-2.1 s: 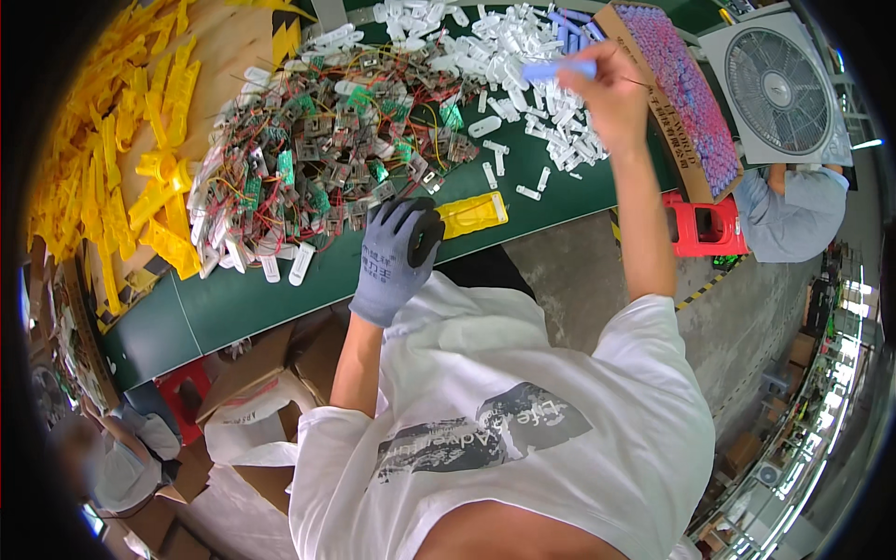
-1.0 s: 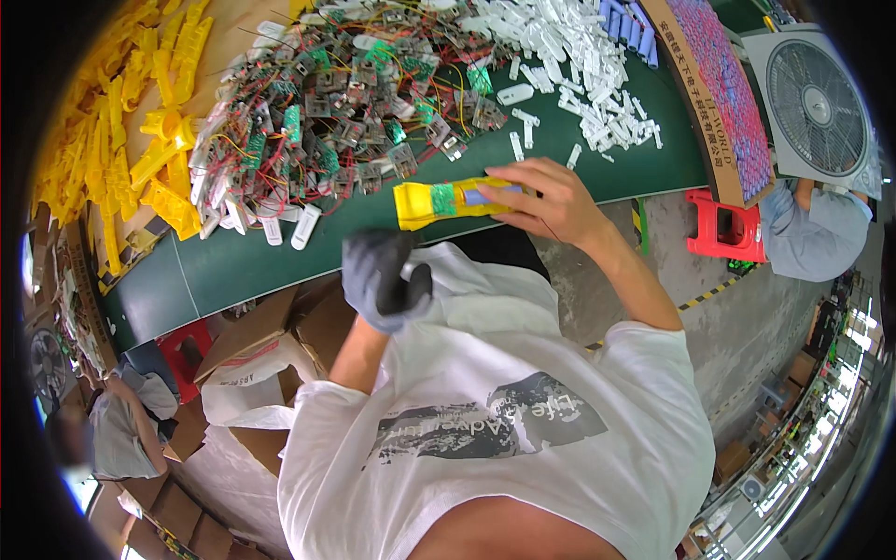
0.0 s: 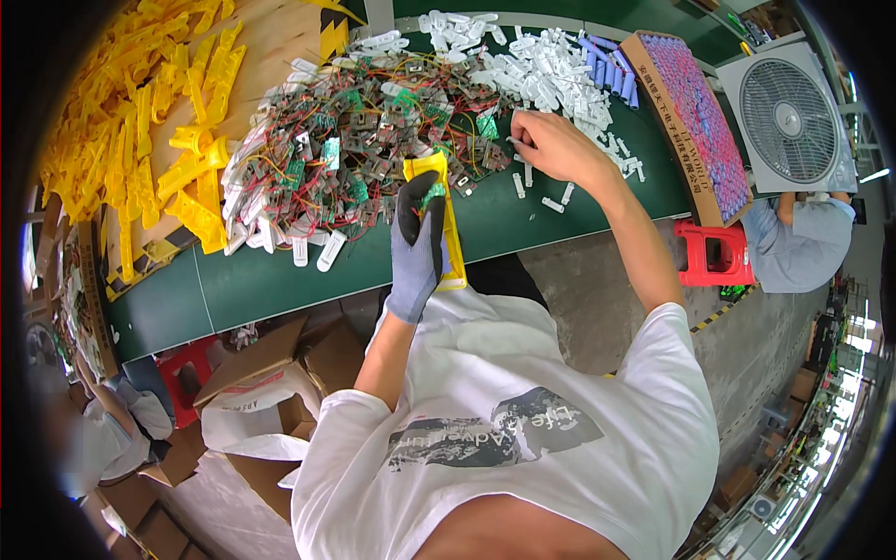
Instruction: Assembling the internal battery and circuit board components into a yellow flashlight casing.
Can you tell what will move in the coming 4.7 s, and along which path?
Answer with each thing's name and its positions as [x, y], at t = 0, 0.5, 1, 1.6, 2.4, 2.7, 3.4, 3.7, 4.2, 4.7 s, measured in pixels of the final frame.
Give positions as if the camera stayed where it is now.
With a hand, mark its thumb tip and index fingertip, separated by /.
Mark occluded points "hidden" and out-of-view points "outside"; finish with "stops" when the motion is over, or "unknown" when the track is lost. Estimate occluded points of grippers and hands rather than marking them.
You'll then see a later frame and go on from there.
yellow flashlight casing: [440, 221] [453, 222] [456, 226] [455, 229] [449, 217] [452, 226] outside outside outside outside
white oval plastic switch cover: [507, 170] [496, 205] [484, 217] [482, 213] [468, 202] [470, 213] hidden hidden hidden hidden
left hand: [442, 204]/[438, 181] [452, 205]/[451, 182] [456, 208]/[453, 186] [455, 211]/[455, 187] [451, 216]/[451, 194] [454, 224]/[454, 200] outside outside outside [240, 102]/[219, 98]
right hand: [519, 146]/[518, 134] [494, 197]/[488, 185] [476, 211]/[487, 210] [469, 210]/[479, 206] [464, 226]/[466, 191] [471, 229]/[470, 202] [498, 215]/[495, 209] [462, 258]/[461, 243] [464, 258]/[456, 249] [467, 236]/[462, 230]

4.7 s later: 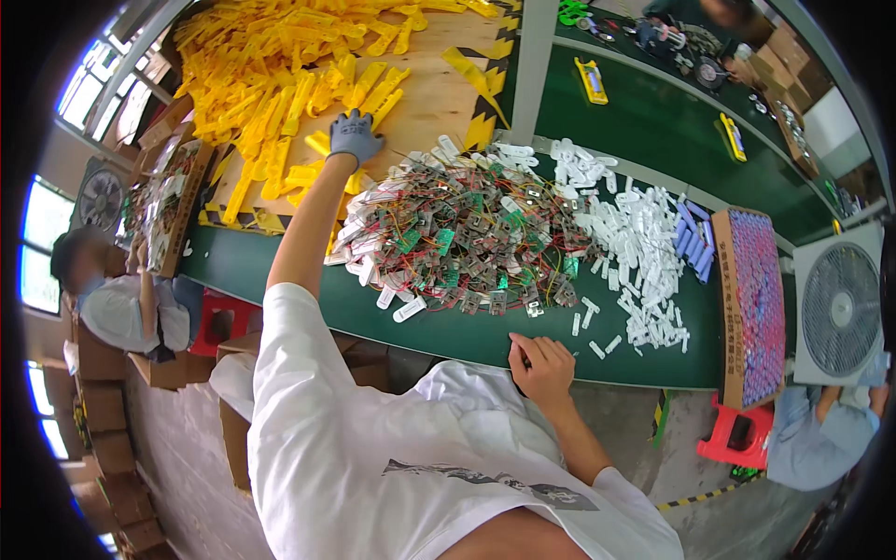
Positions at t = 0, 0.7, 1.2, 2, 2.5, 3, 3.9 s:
yellow flashlight casing: [357, 123] [392, 378] [449, 426] [406, 340] [423, 285] [495, 237] [534, 238]
green circuit board with wires and white module: hidden hidden [454, 147] [490, 97] [583, 143] [575, 220] [617, 252]
green circuit board with wires and white module: hidden hidden hidden [483, 122] [433, 99] stops
left hand: [381, 141]/[365, 126] [368, 370]/[385, 365] [438, 459]/[446, 401] [405, 378]/[411, 323] [445, 317]/[421, 273] [507, 264]/[498, 224] [529, 273]/[525, 222]
right hand: [518, 345]/[515, 339] [527, 147]/[529, 144] [446, 148]/[462, 137] [496, 89]/[491, 88] [577, 133]/[583, 132] [577, 201]/[586, 214] [634, 245]/[632, 207]

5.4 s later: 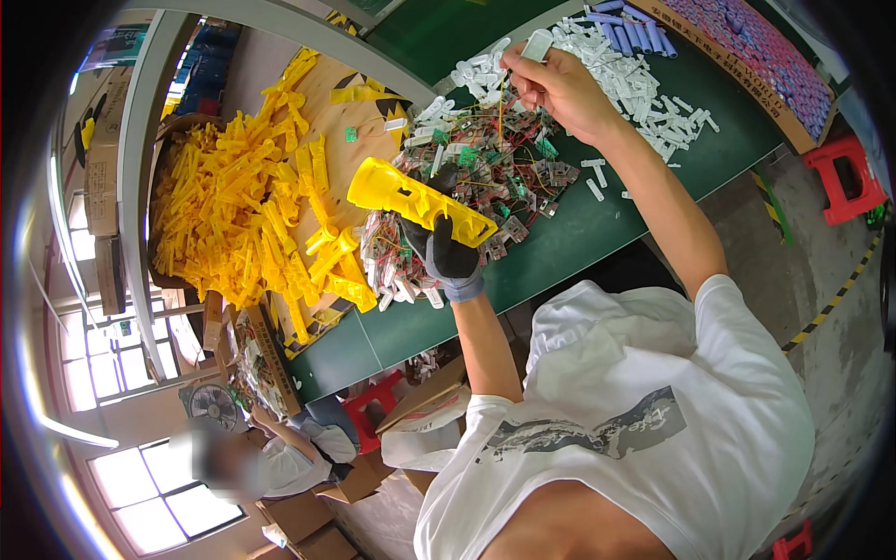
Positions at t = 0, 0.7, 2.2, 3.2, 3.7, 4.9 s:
yellow flashlight casing: [420, 202] [407, 177] [404, 200] [405, 160] [407, 141] [375, 116]
green circuit board with wires and white module: [511, 98] [526, 240] [506, 227] [570, 201] [564, 196] [530, 225]
left hand: [446, 217]/[412, 188] [426, 188]/[406, 177] [422, 207]/[416, 199] [411, 168]/[423, 168] [410, 147]/[424, 146] [380, 122]/[390, 115]
right hand: [508, 60]/[496, 71] [512, 219]/[522, 229] [561, 256]/[552, 207] [559, 223]/[567, 186] [558, 215]/[556, 178] [535, 232]/[517, 198]

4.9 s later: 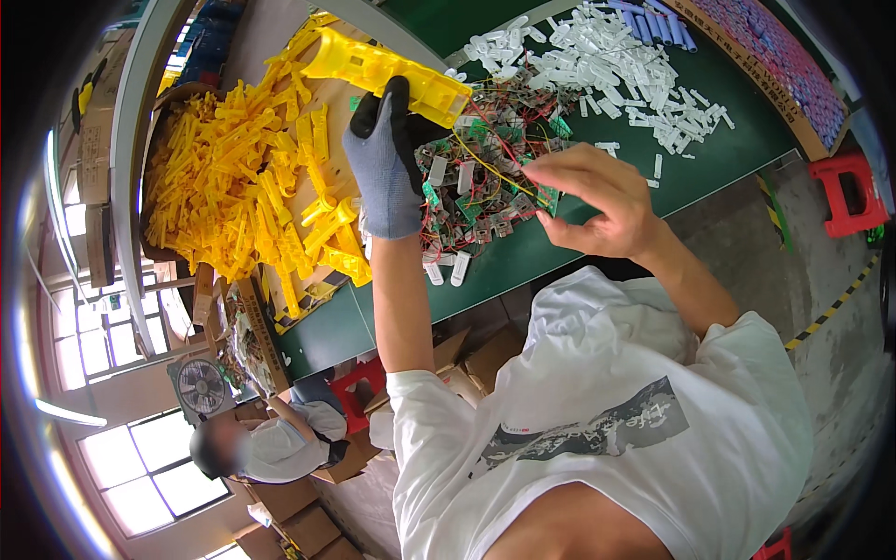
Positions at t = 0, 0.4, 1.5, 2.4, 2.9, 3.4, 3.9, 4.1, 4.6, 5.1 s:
yellow flashlight casing: [388, 77] [383, 73] [345, 133] [518, 195] [529, 201] [531, 201] [554, 207] [555, 209] stops
green circuit board with wires and white module: [546, 199] [554, 198] [564, 174] [549, 191] [561, 209] [560, 196] [551, 186] [554, 187] [546, 190] [546, 192]
left hand: [393, 83]/[403, 78] [392, 80]/[403, 76] [399, 144]/[355, 126] [536, 202]/[502, 172] [552, 220]/[516, 181] [543, 209]/[518, 181] [534, 200]/[541, 182] [539, 200]/[546, 185] [538, 201]/[541, 193] [535, 205]/[534, 195]
right hand: [549, 207]/[537, 168] [557, 208]/[544, 172] [554, 199]/[551, 163] [560, 182]/[559, 176] [550, 172]/[559, 165] [573, 191]/[568, 187] [564, 182]/[562, 176] [566, 183]/[564, 176] [561, 188]/[570, 192] [557, 189]/[566, 192]

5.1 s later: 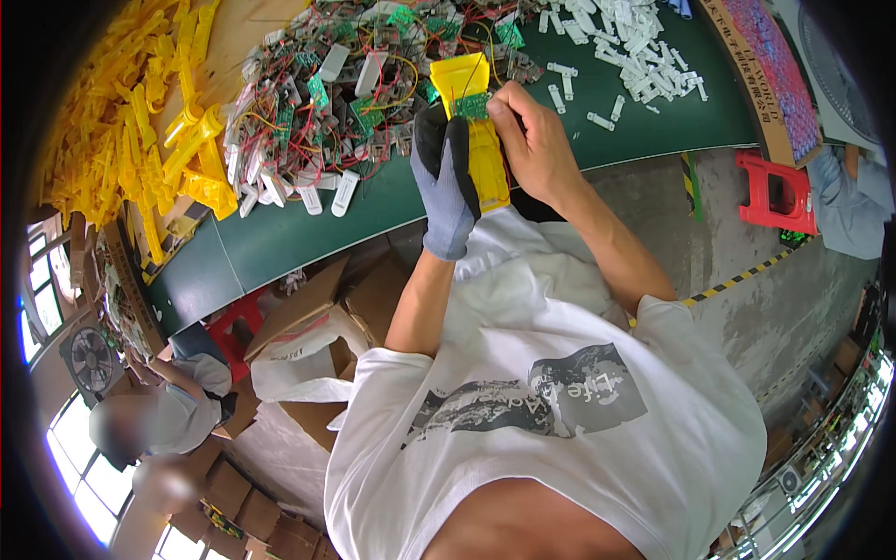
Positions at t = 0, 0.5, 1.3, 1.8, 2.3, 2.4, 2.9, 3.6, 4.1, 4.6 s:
yellow flashlight casing: [475, 133] [494, 120] [523, 146] stops
small white plastic clip: hidden hidden hidden hidden hidden hidden [634, 47] [583, 122] [574, 135] [573, 134]
left hand: [456, 119]/[457, 107] [467, 149]/[405, 121] [500, 160]/[499, 144] [502, 163]/[502, 139] [491, 162]/[494, 143] [492, 164]/[495, 145] [504, 167]/[501, 151] [497, 164]/[496, 152] [499, 165]/[497, 151] [499, 170]/[499, 142]
right hand: [490, 104]/[498, 110] [517, 149]/[526, 106] [543, 165]/[541, 131] [557, 149]/[552, 132] [563, 143]/[557, 130] [588, 116]/[590, 106] [634, 49]/[643, 43] [596, 115]/[594, 108] [577, 124]/[580, 120] [574, 142]/[571, 116]

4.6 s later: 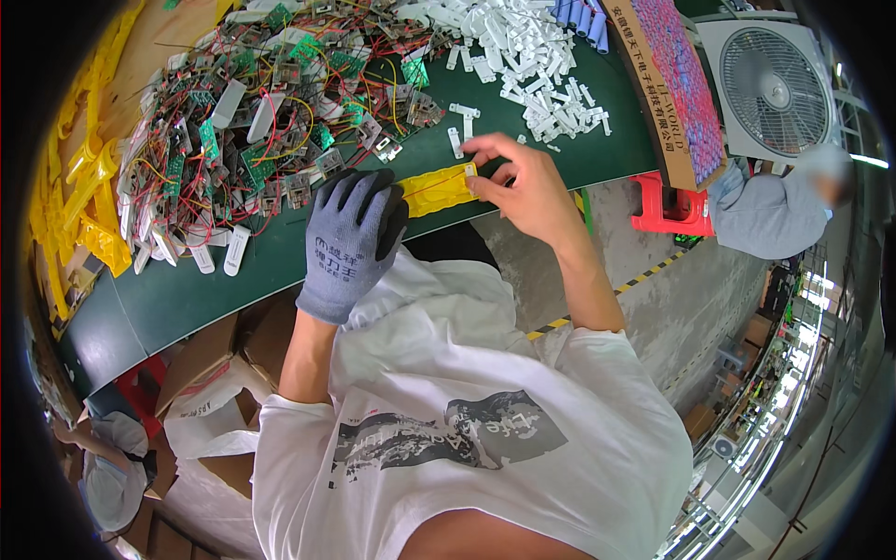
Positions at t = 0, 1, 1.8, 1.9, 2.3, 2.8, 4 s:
bunch of purple batteries: hidden [669, 78] [662, 48] [661, 48] [679, 45] [604, 28] [600, 39]
right hand: [473, 182]/[470, 155] [665, 77]/[667, 69] [652, 36]/[666, 41] [651, 37]/[663, 47] [691, 21]/[682, 30] outside/[629, 14] [681, 77]/[696, 75]

